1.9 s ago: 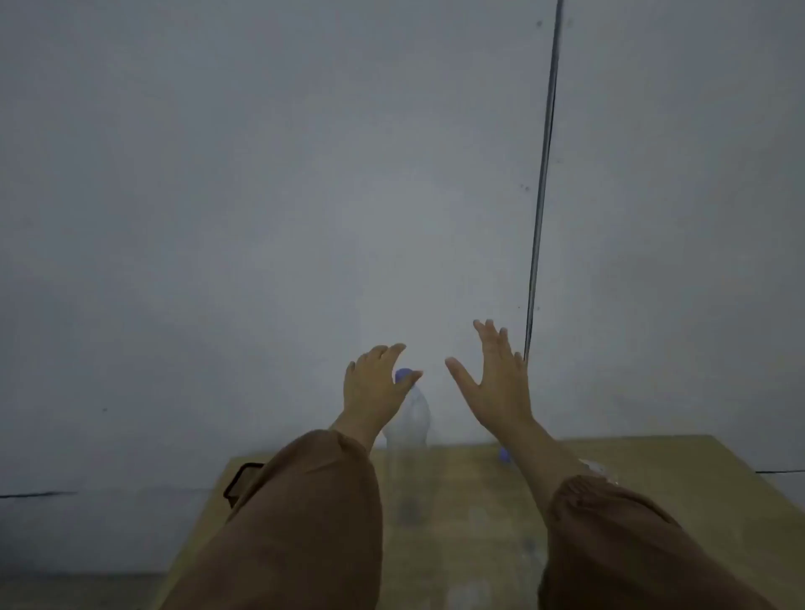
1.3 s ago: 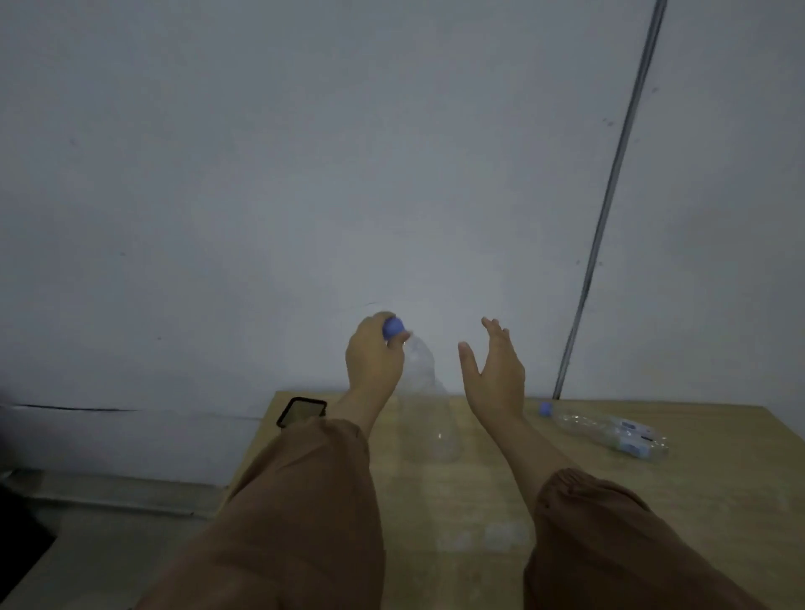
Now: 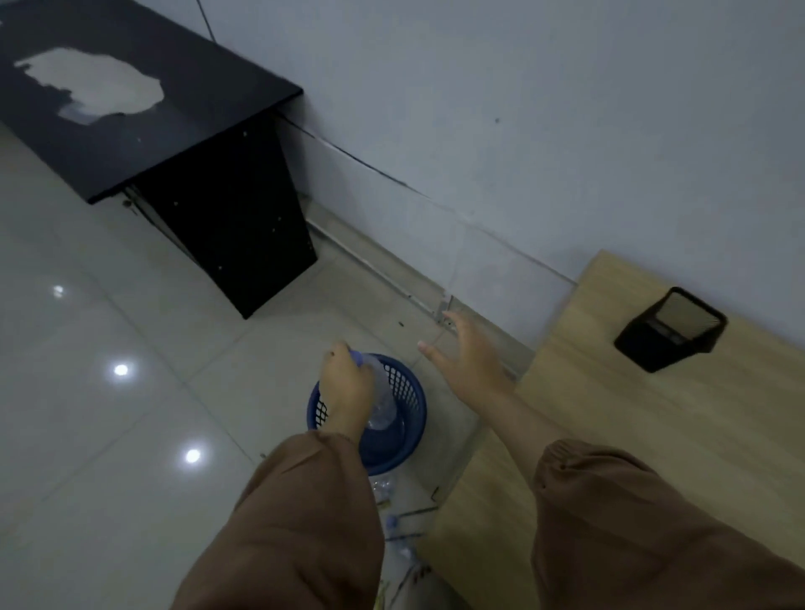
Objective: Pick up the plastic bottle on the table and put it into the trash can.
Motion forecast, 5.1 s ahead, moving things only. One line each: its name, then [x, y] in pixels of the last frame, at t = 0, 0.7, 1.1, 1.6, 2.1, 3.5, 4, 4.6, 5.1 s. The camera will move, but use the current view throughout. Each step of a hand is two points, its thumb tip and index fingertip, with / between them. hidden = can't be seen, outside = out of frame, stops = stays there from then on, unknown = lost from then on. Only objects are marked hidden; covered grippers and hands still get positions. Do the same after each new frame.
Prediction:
large clear bottle with light blue cap: [376, 394] [377, 423] [379, 445] stops
clear bottle with dark blue cap: hidden hidden hidden outside outside [438, 367] [399, 403] [385, 410] [385, 410]
left hand: [358, 363]/[354, 361] [368, 409]/[359, 402] [399, 350]/[387, 341] [717, 377]/[674, 346] outside [384, 338]/[362, 324] [356, 363]/[348, 348] [364, 362]/[355, 348] [605, 341]/[592, 318]
right hand: [421, 340]/[446, 310] [399, 377]/[418, 359] [420, 342]/[436, 326] [773, 402]/[794, 372] outside [427, 373]/[443, 381] [385, 402]/[416, 397] [376, 381]/[388, 375] [593, 366]/[591, 359]

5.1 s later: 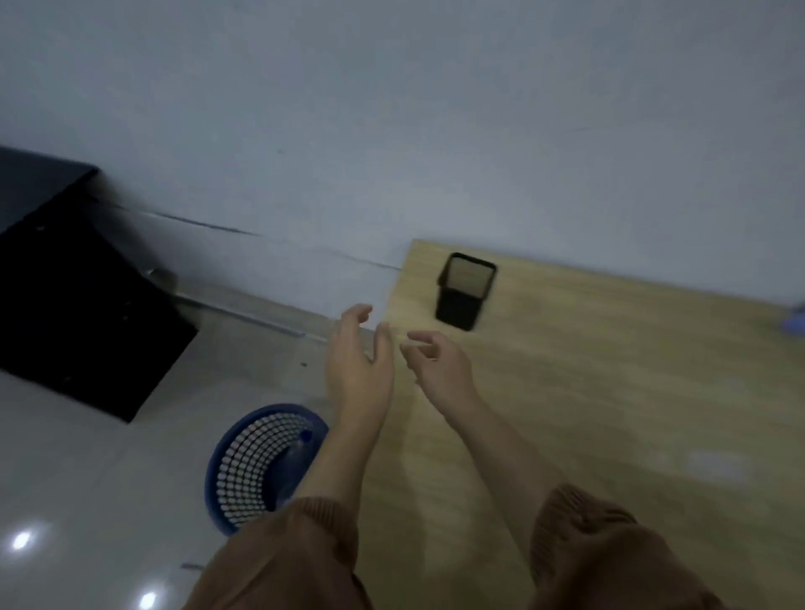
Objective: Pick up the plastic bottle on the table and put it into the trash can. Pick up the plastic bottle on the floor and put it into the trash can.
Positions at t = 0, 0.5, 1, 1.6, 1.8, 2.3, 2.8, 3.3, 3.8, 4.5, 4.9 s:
clear bottle with white and blue label: [795, 322] [795, 322] outside [742, 274] [628, 206] [258, 298] [293, 476] [283, 476] stops
left hand: [383, 320]/[372, 303] outside outside outside [752, 259]/[689, 240] [279, 327]/[240, 325] [261, 453]/[264, 485] [260, 446]/[268, 461] [248, 352]/[250, 361] [351, 413]/[337, 398] [335, 595]/[321, 555]
right hand: [401, 345]/[404, 339] outside outside outside [761, 261]/[746, 252] [284, 309]/[283, 305] [268, 404]/[274, 408] [273, 406]/[276, 409] [277, 339]/[278, 342] [399, 417]/[401, 401] [382, 604]/[384, 566]

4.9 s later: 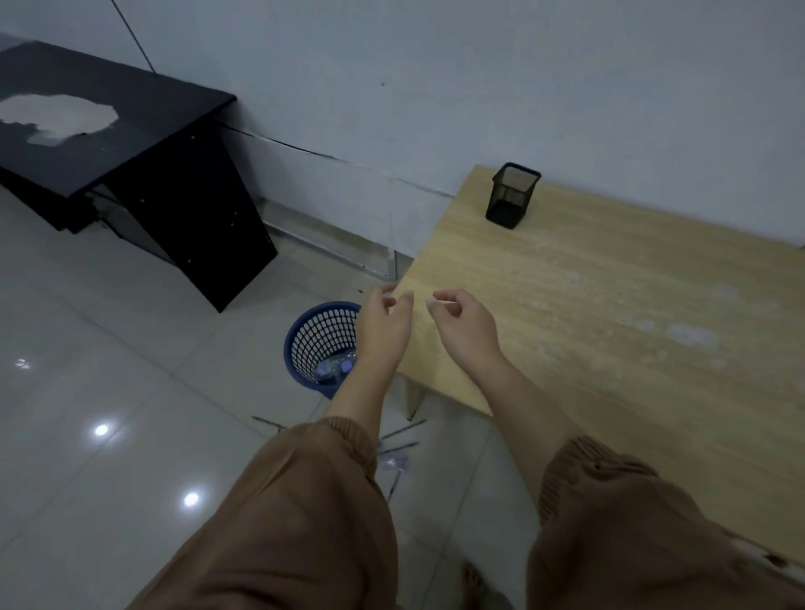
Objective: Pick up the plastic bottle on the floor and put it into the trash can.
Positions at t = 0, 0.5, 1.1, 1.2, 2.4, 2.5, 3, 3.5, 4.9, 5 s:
crushed clear bottle with lavender cap: [394, 463] [394, 463] [394, 463] [394, 463] [394, 463] [362, 459] [336, 420] [328, 377] hidden hidden
left hand: [406, 288]/[397, 284] [289, 351]/[289, 349] [326, 432]/[322, 428] [332, 437]/[329, 431] [348, 439]/[342, 434] [348, 448]/[343, 433] [336, 431]/[331, 427] [323, 376]/[322, 374] [320, 387]/[305, 371] [317, 388]/[303, 372]
right hand: [432, 296]/[433, 294] [313, 368]/[326, 365] [336, 436]/[347, 430] [342, 442]/[353, 432] [362, 460]/[361, 453] [358, 455]/[357, 450] [362, 407]/[362, 414] [345, 403]/[345, 408] [367, 435]/[367, 420] [362, 433]/[364, 420]

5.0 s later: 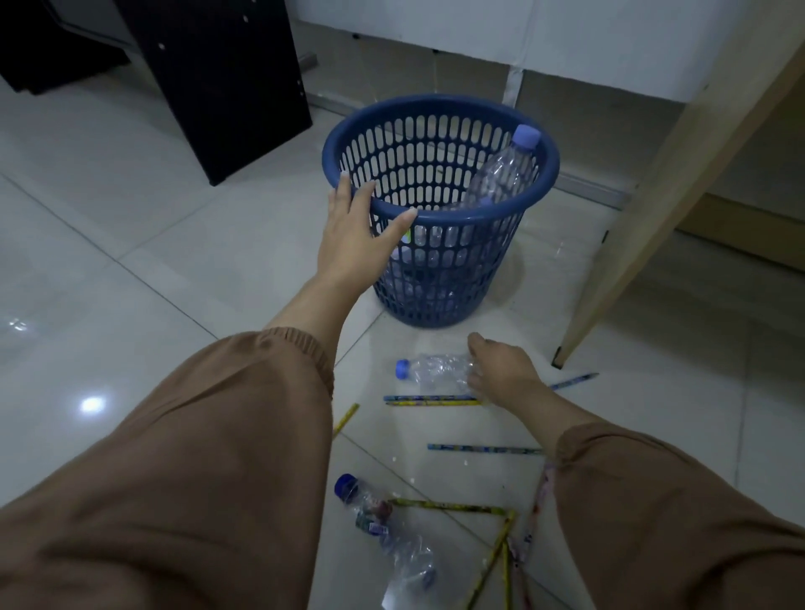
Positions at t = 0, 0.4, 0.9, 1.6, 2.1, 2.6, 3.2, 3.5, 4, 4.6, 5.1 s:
crushed clear bottle with blue cap: [440, 371] [433, 240] [456, 198] hidden hidden hidden hidden hidden hidden hidden hidden
crushed labelled bottle with dark blue cap: [389, 533] [389, 533] [389, 533] [389, 533] [389, 533] [409, 501] [404, 274] [476, 152] [451, 170] [419, 233] [419, 233]
light blue patterned pencil: [570, 382] [570, 382] [570, 382] [570, 382] [570, 382] [570, 382] [570, 382] [570, 382] [570, 382] [570, 382] [567, 405]
left hand: [409, 209]/[370, 178] [361, 184]/[364, 178] [389, 206]/[364, 180] [384, 437]/[343, 435] [375, 464]/[342, 462] [388, 467]/[358, 487] [334, 189]/[348, 235] [377, 178]/[373, 182] [382, 193]/[379, 188] [465, 282]/[431, 258] [450, 385]/[442, 374]
right hand: [472, 371]/[475, 347] [472, 259]/[485, 225] [490, 143]/[515, 130] [417, 305]/[416, 256] [425, 331]/[428, 304] [423, 347]/[426, 322] [399, 315]/[408, 261] [451, 180]/[502, 160] [481, 143]/[466, 168] [505, 349]/[509, 350] [543, 412]/[538, 408]

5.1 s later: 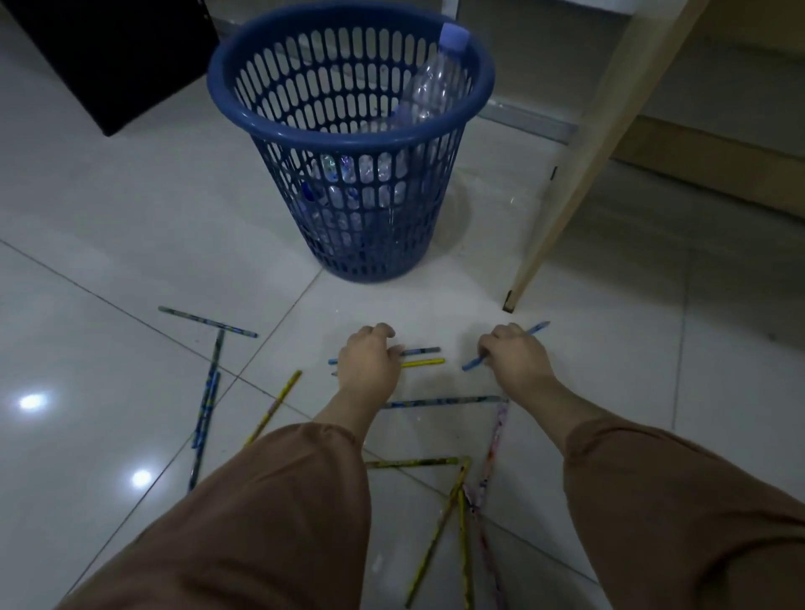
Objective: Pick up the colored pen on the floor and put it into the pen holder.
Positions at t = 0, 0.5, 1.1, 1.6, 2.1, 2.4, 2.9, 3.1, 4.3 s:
blue patterned pencil: [387, 355] [389, 366] [371, 342] [408, 399] [403, 442] [403, 430] [415, 424] [435, 446] [393, 405]
bright yellow pencil: [392, 366] [392, 368] [374, 335] [416, 399] [416, 443] [410, 430] [421, 418] [440, 445] [401, 405]
light blue patterned pencil: [506, 346] [487, 371] [472, 359] [503, 408] [521, 447] [515, 497] [482, 486] [508, 457] [458, 428]
blue patterned pencil: [444, 401] [444, 401] [449, 339] [500, 389] [512, 408] [499, 436] [475, 444] [501, 418] [466, 425]
pink patterned pencil: [492, 453] [492, 453] [492, 453] [492, 453] [534, 492] hidden hidden hidden hidden
dark yellow patterned pencil: [413, 463] [413, 463] [413, 463] [413, 463] [412, 459] [405, 424] [409, 437] hidden hidden
yellow patterned pencil: [438, 533] [438, 533] [438, 533] [438, 533] [438, 533] [438, 533] [438, 533] [438, 533] [395, 409]
dark pink patterned pencil: [489, 556] [489, 556] [489, 556] [489, 556] [489, 556] [489, 556] [488, 559] [496, 503] [447, 451]
left hand: [396, 340]/[388, 331] [380, 372]/[366, 363] [366, 361]/[360, 364] [432, 422]/[400, 420] [405, 458]/[399, 444] [401, 437]/[395, 429] [439, 444]/[407, 460] [470, 491]/[431, 486] [391, 413]/[378, 416]
right hand: [495, 358]/[491, 355] [441, 387]/[453, 366] [455, 344]/[454, 336] [469, 410]/[512, 411] [513, 406]/[520, 412] [462, 453]/[506, 460] [465, 480]/[475, 465] [484, 437]/[491, 434] [440, 373]/[438, 389]

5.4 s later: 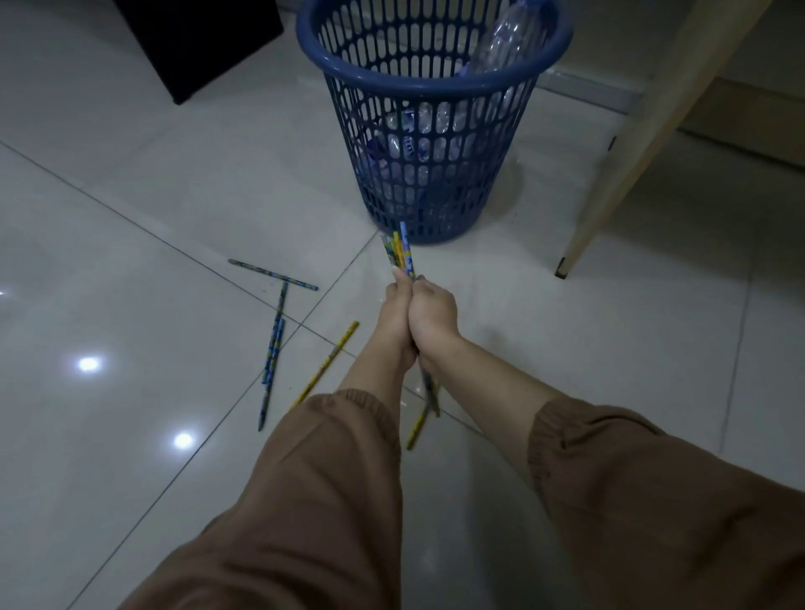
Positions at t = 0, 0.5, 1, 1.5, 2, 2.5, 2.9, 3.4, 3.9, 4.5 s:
yellow patterned pencil: [420, 421] [420, 421] [422, 380] [338, 337] [343, 311] [298, 270] [332, 278] [414, 312] [400, 310] [438, 324]
yellow patterned pencil: [326, 365] [326, 365] [326, 365] [311, 367] [338, 346] [296, 272] [335, 280] [412, 312] [399, 307] [433, 322]
blue-green patterned pencil: [273, 274] [273, 274] [273, 274] [273, 274] [273, 274] [271, 272] [313, 282] [391, 323] [383, 290] [382, 275]
pair of blue patterned pencils: [273, 353] [273, 353] [273, 353] [273, 353] [273, 353] [276, 331] [293, 327] [356, 339] [354, 327] [383, 318]
left hand: [400, 268]/[434, 289] [401, 277]/[402, 308] [316, 325]/[305, 331] [284, 345]/[269, 353] [278, 335]/[273, 343] [274, 320]/[267, 329] [288, 310]/[293, 313] [352, 315]/[358, 320] [371, 301]/[368, 318] [399, 278]/[397, 304]
right hand: [405, 272]/[395, 295] [439, 273]/[419, 294] [417, 361]/[435, 346] [317, 345]/[350, 346] [348, 313]/[357, 331] [311, 277]/[308, 275] [334, 284]/[345, 286] [391, 341]/[416, 338] [394, 309]/[395, 319] [431, 286]/[415, 303]

